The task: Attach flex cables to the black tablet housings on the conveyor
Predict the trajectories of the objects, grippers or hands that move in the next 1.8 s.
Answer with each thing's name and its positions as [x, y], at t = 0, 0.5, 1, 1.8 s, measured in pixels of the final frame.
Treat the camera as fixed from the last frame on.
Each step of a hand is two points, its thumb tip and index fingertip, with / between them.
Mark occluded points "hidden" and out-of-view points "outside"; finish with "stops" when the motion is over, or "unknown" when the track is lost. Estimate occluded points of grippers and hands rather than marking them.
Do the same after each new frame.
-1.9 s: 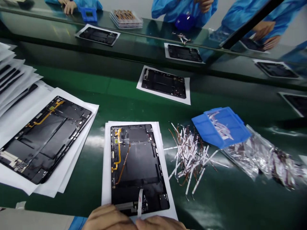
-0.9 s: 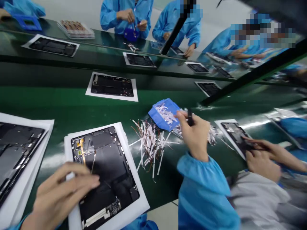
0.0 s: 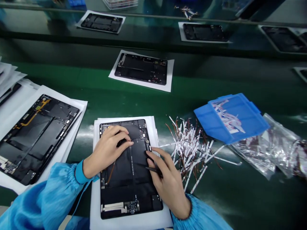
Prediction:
black tweezers: [154, 170] [155, 170] [159, 161] [168, 145]
left hand: [131, 141]/[129, 141] [130, 140]/[130, 141] [129, 140]/[132, 130] [114, 123]/[114, 121]
right hand: [154, 163]/[145, 153] [154, 162]/[145, 153] [145, 208]/[131, 191] [165, 140]/[157, 136]

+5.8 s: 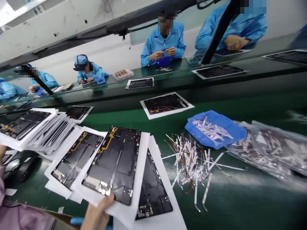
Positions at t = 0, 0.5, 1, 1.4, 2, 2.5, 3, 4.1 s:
black tablet housing on white foam sheet: [114, 164] [122, 169] [130, 175] [135, 180] [137, 177] stops
black tweezers: hidden [179, 194] [197, 165] [185, 161] [209, 164] [249, 198] outside [148, 195]
thin brown flex cable: hidden hidden hidden hidden [196, 167] [209, 177] [141, 225] [126, 172]

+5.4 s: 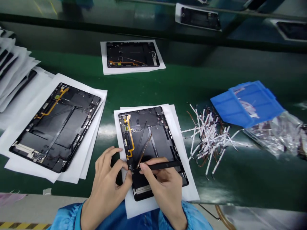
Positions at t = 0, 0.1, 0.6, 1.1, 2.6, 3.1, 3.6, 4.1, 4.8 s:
black tweezers: [161, 165] [161, 165] [159, 165] [160, 165] [158, 160] [166, 172] [136, 173] [137, 175] [170, 220]
thin brown flex cable: [145, 149] [145, 149] [146, 148] [146, 147] [115, 195] [124, 191] [128, 186] [127, 186] [133, 188]
left hand: [124, 168]/[127, 170] [124, 167]/[126, 169] [124, 167]/[127, 168] [124, 167]/[126, 168] [120, 192]/[127, 183] [120, 208]/[133, 192] [120, 193]/[133, 187] [120, 191]/[121, 195] [128, 189]/[131, 191]
right hand: [142, 162]/[146, 164] [142, 163]/[146, 165] [141, 163]/[143, 164] [142, 164]/[143, 164] [140, 156]/[142, 155] [154, 164]/[147, 167] [133, 173]/[134, 171] [135, 175]/[134, 170] [139, 210]/[143, 212]

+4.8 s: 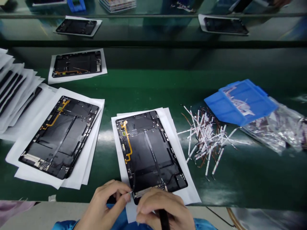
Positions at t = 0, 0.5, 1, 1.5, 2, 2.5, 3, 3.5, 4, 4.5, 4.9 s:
black tweezers: [164, 218] [155, 205] [232, 156] outside [150, 183] [155, 160] [152, 140] [150, 140] [149, 140] [149, 139] [143, 137]
thin brown flex cable: [131, 191] [136, 195] [145, 192] [140, 184] [135, 175] [136, 163] [138, 158] [137, 156] [137, 156] [137, 154] [137, 153]
left hand: [128, 192]/[130, 194] [133, 193]/[139, 197] [125, 193]/[140, 191] [128, 200]/[127, 167] [122, 207]/[122, 156] [125, 199]/[128, 165] [124, 196]/[134, 173] [125, 203]/[135, 171] [126, 197]/[135, 169] [128, 188]/[137, 169] [130, 181]/[137, 169]
right hand: [135, 211]/[139, 212] [141, 192]/[136, 199] unknown

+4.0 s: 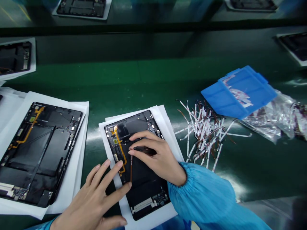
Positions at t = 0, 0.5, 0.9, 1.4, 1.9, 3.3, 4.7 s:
black tweezers: [143, 150] [143, 147] [137, 143] [135, 143] [134, 143] [141, 147] [136, 141]
thin brown flex cable: [131, 168] [132, 165] [131, 163] [131, 163] [131, 160] stops
left hand: [123, 215]/[131, 182] [126, 204]/[133, 181] [127, 197]/[133, 181] [127, 195]/[133, 181] [131, 198]/[134, 174] [131, 176]/[132, 162] [129, 172]/[132, 156]
right hand: [130, 150]/[129, 149] [131, 145]/[130, 146] [132, 142]/[130, 143] [131, 141]/[130, 143] [132, 142]/[130, 141] [136, 144]/[131, 146] [136, 139]/[131, 137]

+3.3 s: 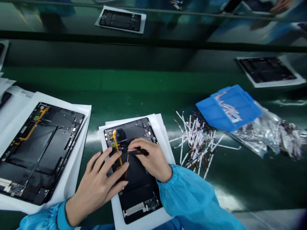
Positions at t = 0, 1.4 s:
black tweezers: [137, 152] [133, 146]
right hand: [134, 149]/[129, 150] [134, 143]/[129, 141]

